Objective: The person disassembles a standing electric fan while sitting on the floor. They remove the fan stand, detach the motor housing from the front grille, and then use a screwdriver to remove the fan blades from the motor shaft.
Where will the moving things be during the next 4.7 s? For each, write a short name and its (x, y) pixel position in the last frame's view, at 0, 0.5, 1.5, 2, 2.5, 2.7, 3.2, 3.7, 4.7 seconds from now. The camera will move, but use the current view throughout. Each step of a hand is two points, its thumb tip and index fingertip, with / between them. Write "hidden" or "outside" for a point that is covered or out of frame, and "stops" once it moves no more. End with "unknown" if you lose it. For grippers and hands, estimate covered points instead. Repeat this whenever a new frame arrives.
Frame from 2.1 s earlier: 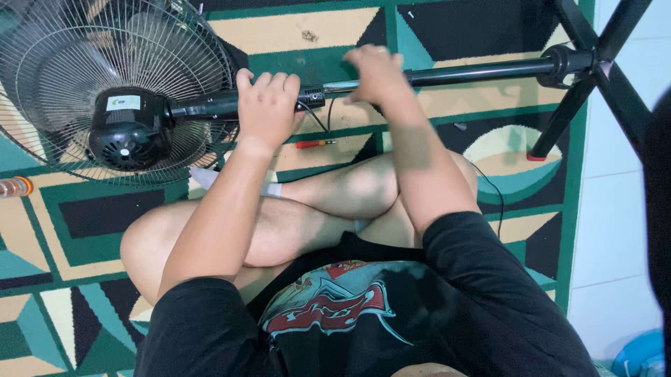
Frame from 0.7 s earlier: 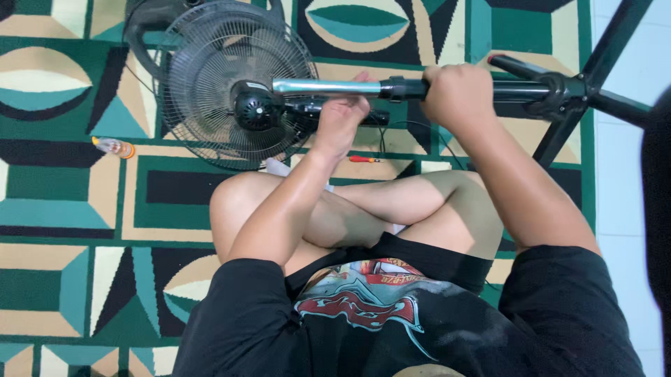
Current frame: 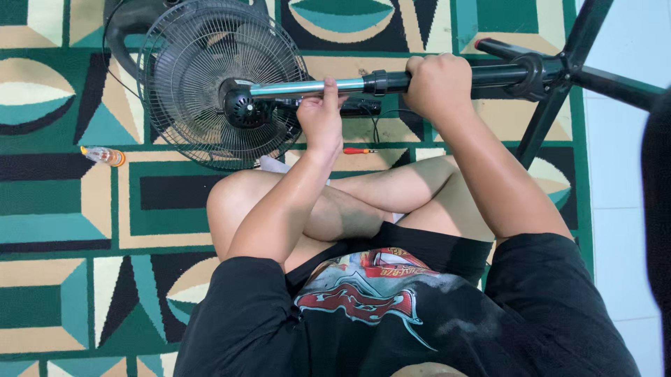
black fan stand with chrome tube and cross base: (472, 76) (468, 85) (476, 83) (478, 86) (480, 86) (482, 89) (462, 100) (437, 104) (467, 96)
black plastic locking collar: (375, 83) (367, 92) (375, 92) (374, 90) (364, 87) (360, 79) (345, 89) (327, 91) (305, 87)
left hand: (329, 80)/(340, 88) (373, 101)/(368, 80) (365, 119)/(352, 87) (378, 112)/(356, 81) (373, 98)/(364, 78) (354, 88)/(350, 88) (356, 94)/(346, 77) (335, 91)/(329, 83) (312, 83)/(298, 75)
right hand: (409, 82)/(418, 77) (404, 83)/(413, 87) (410, 86)/(418, 87) (413, 89)/(420, 90) (414, 83)/(427, 88) (437, 86)/(438, 82) (411, 93)/(413, 92) (526, 96)/(500, 96) (540, 82)/(528, 88)

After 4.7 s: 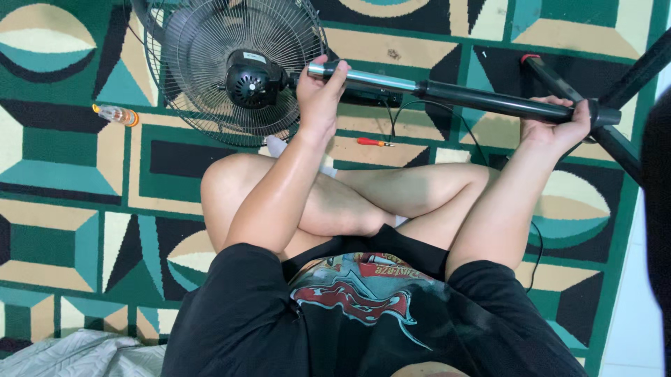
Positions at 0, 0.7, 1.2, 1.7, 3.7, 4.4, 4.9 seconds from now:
black fan stand with chrome tube and cross base: (503, 104) (505, 105) (503, 106) (514, 107) (576, 135) (539, 132) (555, 144)
black plastic locking collar: (333, 70) (332, 72) (332, 74) (168, 122) hidden (368, 42) (466, 33)
left hand: (341, 67)/(328, 56) (339, 85)/(313, 60) (340, 74)/(347, 61) (338, 78)/(323, 66) unknown
right hand: (588, 102)/(573, 107) (593, 102)/(582, 109) (590, 103)/(579, 112) (602, 110)/(589, 116) (670, 120)/(634, 123) (625, 128)/(608, 126) (659, 135)/(640, 132)

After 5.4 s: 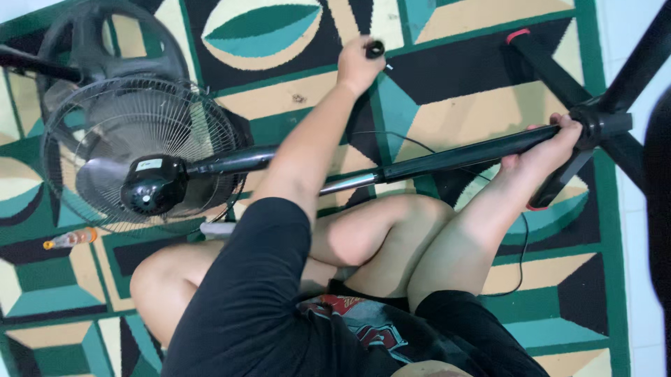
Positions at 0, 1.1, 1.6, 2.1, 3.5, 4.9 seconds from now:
black fan stand with chrome tube and cross base: (467, 154) (474, 143) (484, 153) (476, 165) (446, 146) (429, 138)
black plastic locking collar: (374, 49) (272, 156) (293, 146) (362, 62) (377, 50) (377, 50)
left hand: (381, 58)/(372, 38) (289, 171)/(262, 148) (304, 164)/(296, 138) (367, 74)/(360, 52) (316, 182)/(311, 162) (277, 151)/(287, 152)
right hand: (571, 120)/(559, 119) (557, 98)/(544, 102) (577, 123)/(570, 123) (569, 128)/(557, 132) (553, 115)/(538, 114) (531, 108)/(521, 111)

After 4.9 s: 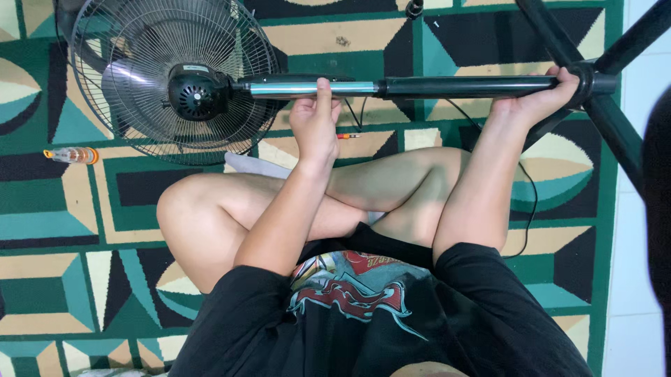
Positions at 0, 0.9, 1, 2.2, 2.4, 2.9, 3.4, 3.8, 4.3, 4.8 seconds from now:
black fan stand with chrome tube and cross base: (474, 87) (505, 108) (507, 107) (502, 99) (504, 95) (536, 85) (541, 91) (538, 97) (532, 12) (550, 37)
left hand: (322, 81)/(330, 86) (351, 118)/(341, 89) (349, 121)/(342, 90) (308, 97)/(304, 83) (304, 97)/(297, 77) (393, 82)/(381, 43) (394, 68)/(391, 45) (322, 63)/(321, 44) outside/(314, 2) (307, 4)/(316, 13)
right hand: (569, 72)/(558, 74) (619, 102)/(610, 78) (620, 102)/(610, 80) (612, 95)/(604, 70) (617, 90)/(602, 61) (606, 79)/(580, 56) (611, 97)/(594, 73) (632, 104)/(611, 75) (657, 8)/outside outside/(640, 31)

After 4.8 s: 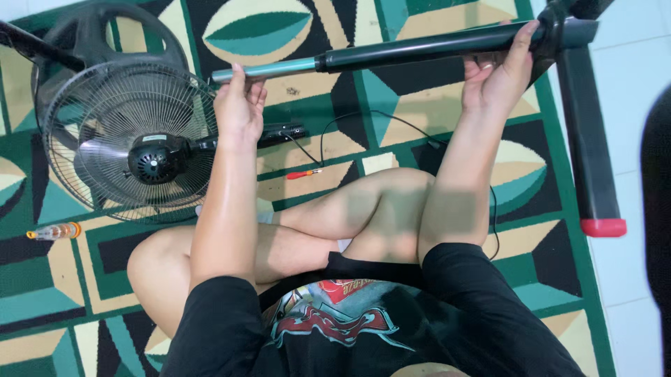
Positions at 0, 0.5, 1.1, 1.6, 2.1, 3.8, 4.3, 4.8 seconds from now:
black fan stand with chrome tube and cross base: (430, 47) (400, 87) (372, 91) (435, 95) (422, 121) hidden hidden outside
left hand: (233, 65)/(244, 70) (241, 77)/(247, 80) (219, 91)/(225, 91) (195, 127)/(187, 113) (195, 157)/(187, 136) unknown
right hand: (534, 32)/(503, 27) (458, 86)/(457, 65) (421, 89)/(422, 67) (484, 91)/(473, 53) (488, 93)/(470, 90) unknown

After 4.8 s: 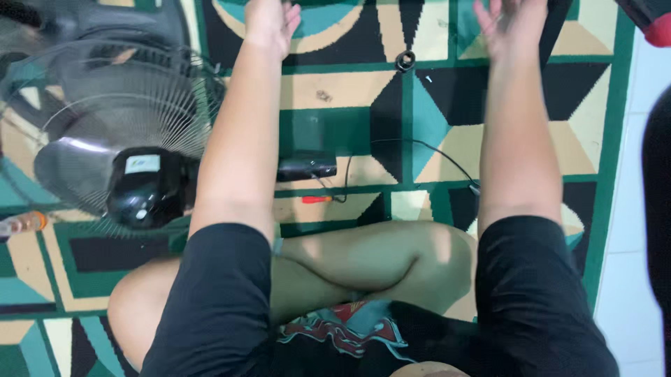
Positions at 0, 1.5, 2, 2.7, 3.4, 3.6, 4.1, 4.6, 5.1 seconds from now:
black fan stand with chrome tube and cross base: (556, 26) (376, 211) stops
fan head with wire grille, black motor and neck: (147, 185) (150, 180) (150, 171) (158, 163) (156, 178) (159, 173) (156, 177) (156, 174) (158, 171)
left hand: outside (275, 181)/(259, 173) (252, 188)/(247, 182) (127, 126)/(163, 138) (156, 136)/(177, 134) (152, 130)/(177, 129) (149, 134)/(173, 134) (127, 139)/(154, 160) (156, 151)/(162, 168)
right hand: outside (326, 146)/(318, 117) (335, 152)/(329, 119) (331, 141)/(344, 137) (336, 146)/(345, 131) stops

